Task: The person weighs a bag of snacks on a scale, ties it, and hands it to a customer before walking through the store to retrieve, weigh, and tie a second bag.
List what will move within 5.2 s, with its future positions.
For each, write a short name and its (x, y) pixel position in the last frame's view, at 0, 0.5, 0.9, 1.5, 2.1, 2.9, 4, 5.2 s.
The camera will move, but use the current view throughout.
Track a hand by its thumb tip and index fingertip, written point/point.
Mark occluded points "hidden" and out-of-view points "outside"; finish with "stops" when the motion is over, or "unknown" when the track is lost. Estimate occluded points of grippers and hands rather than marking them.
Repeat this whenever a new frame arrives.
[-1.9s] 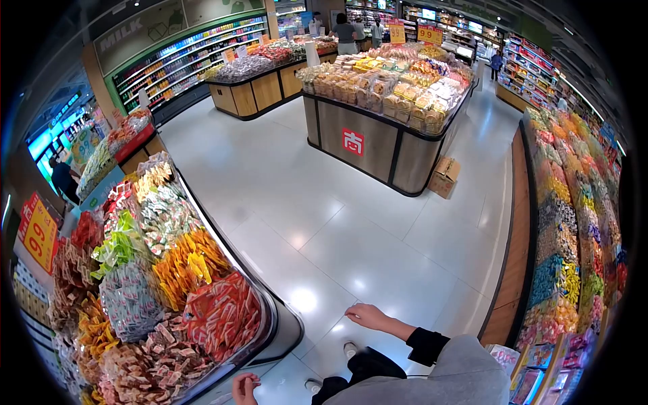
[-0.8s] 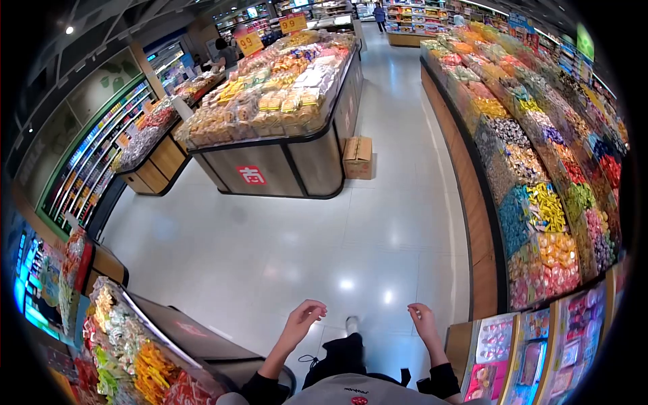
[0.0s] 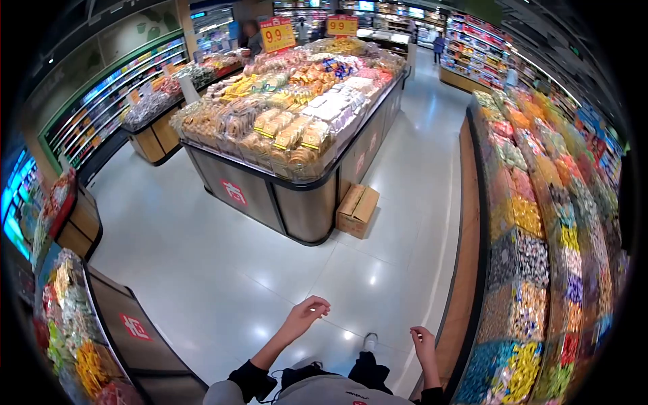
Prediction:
clear plastic bag of snacks: hidden hidden hidden hidden hidden hidden (135, 122) (171, 149)
left hand: (323, 308)/(328, 306) (325, 272)/(327, 270) (264, 260)/(265, 258) (188, 198)/(192, 197) (189, 149)/(191, 149) (149, 137)/(152, 138) (135, 123)/(138, 121) (166, 143)/(180, 141)
right hand: (413, 331)/(412, 329) (397, 258)/(395, 257) (322, 241)/(320, 241) (233, 210)/(233, 211) (222, 124)/(222, 124) (160, 119)/(162, 118) (131, 117)/(133, 115) (176, 146)/(181, 148)

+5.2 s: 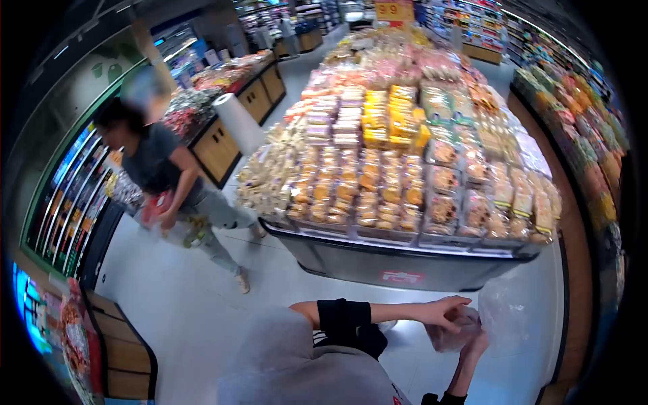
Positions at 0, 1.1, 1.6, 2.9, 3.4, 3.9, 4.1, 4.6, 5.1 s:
clear plastic bag of snacks: (456, 329) (600, 303) (612, 230) (552, 107) (527, 75) (504, 66) (499, 54) (491, 55) (501, 43)
left hand: (457, 330)/(469, 301) (604, 297)/(604, 295) (618, 225)/(618, 223) (554, 83)/(553, 83) (528, 67)/(527, 65) (504, 44)/(503, 43) (499, 44)/(498, 43) (492, 34)/(493, 33) (497, 41)/(497, 43)
right hand: (483, 320)/(480, 313) (604, 300)/(603, 299) (609, 231)/(608, 229) (551, 104)/(550, 103) (524, 80)/(524, 80) (503, 62)/(502, 63) (499, 57)/(498, 58) (492, 53)/(492, 53) (504, 43)/(504, 43)

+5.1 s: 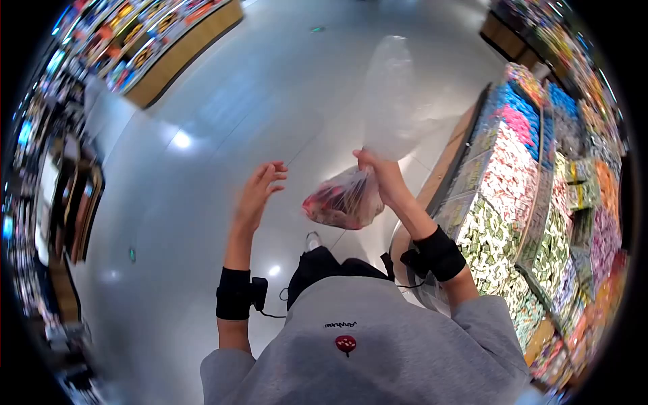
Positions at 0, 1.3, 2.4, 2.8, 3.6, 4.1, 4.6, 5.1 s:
clear plastic bag of snacks: (346, 197) (467, 20) (525, 45) (549, 67) (588, 121) (600, 160) (610, 191) hidden
left hand: (276, 168)/(286, 165) (463, 3)/(458, 2) (533, 41)/(535, 43) (562, 64)/(561, 66) (601, 111)/(601, 112) (607, 158)/(608, 161) (617, 191)/(617, 191) unknown
right hand: (361, 154)/(366, 163) (488, 11)/(486, 12) (531, 39)/(532, 40) (554, 65)/(554, 67) (594, 119)/(594, 121) (604, 157)/(604, 158) (614, 193)/(614, 195) (616, 232)/(614, 232)

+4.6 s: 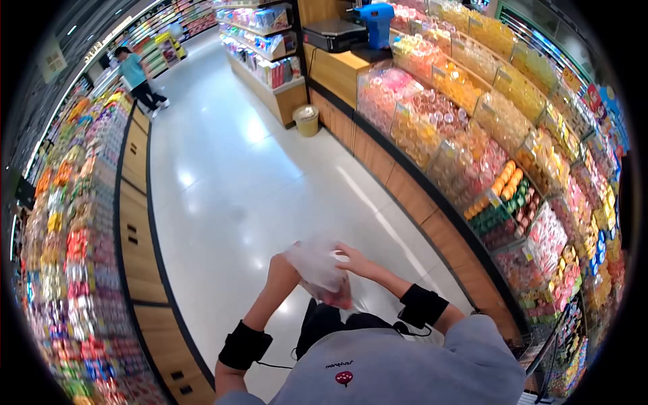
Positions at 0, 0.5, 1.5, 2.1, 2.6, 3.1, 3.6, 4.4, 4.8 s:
clear plastic bag of snacks: (326, 281) (277, 81) (314, 19) (329, 20) stops
left hand: (310, 257)/(308, 253) (264, 44)/(264, 51) outside (324, 1)/(323, 3) (307, 8)/(308, 8) outside outside outside (313, 6)/(314, 4)
right hand: (333, 262)/(327, 251) (322, 109)/(312, 116) (326, 16)/(321, 20) (345, 19)/(344, 21) (343, 26)/(340, 28) (341, 21)/(338, 23) (336, 18)/(334, 21) (328, 5)/(331, 5) (333, 10)/(335, 11)

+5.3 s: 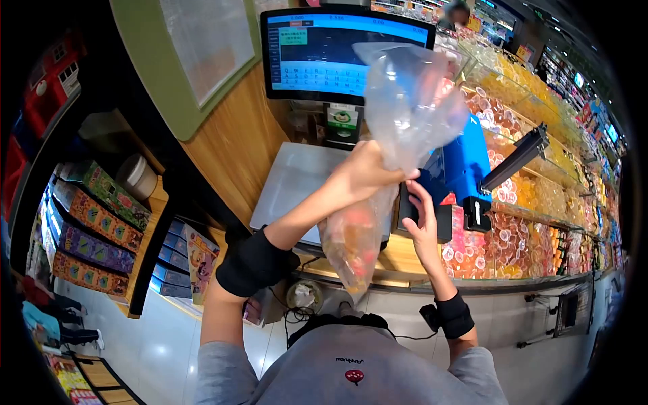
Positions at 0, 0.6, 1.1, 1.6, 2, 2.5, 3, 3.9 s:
clear plastic bag of snacks: (359, 223) (385, 310) (355, 265) (325, 197) (328, 188) stops
left hand: (408, 175)/(404, 164) (439, 267)/(437, 252) (268, 235)/(277, 232) (245, 237)/(246, 231) (258, 222)/(258, 217) (292, 257)/(295, 253) (303, 261)/(307, 259) (296, 274)/(300, 272)
right hand: (397, 219)/(412, 186) (392, 298)/(397, 283) (391, 201)/(364, 198) (354, 138)/(353, 136) (360, 146)/(363, 144) (411, 198)/(415, 193) (406, 210)/(404, 210) (388, 210)/(385, 214)

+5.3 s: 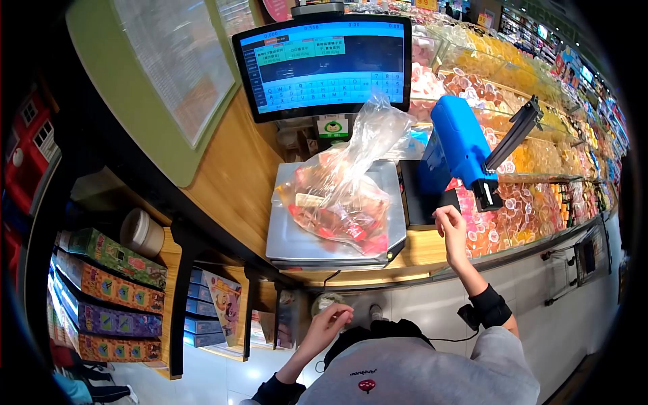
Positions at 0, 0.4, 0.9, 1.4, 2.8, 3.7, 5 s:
clear plastic bag of snacks: (339, 199) (339, 199) (339, 199) (339, 199) (340, 218) (376, 228) (341, 207)
orange and white snack packet: hidden hidden hidden hidden (335, 185) (401, 170) (341, 166)
left hand: (347, 315)/(351, 311) (356, 308)/(359, 304) (360, 305)/(363, 302) (351, 272)/(357, 271) (285, 155)/(308, 149) (390, 182)/(378, 146) (299, 192)/(289, 160)
right hand: (438, 210)/(435, 217) (432, 214)/(431, 222) (488, 261)/(486, 253) (542, 319)/(560, 291) (339, 180)/(334, 175) (431, 179)/(430, 158) (357, 140)/(357, 139)

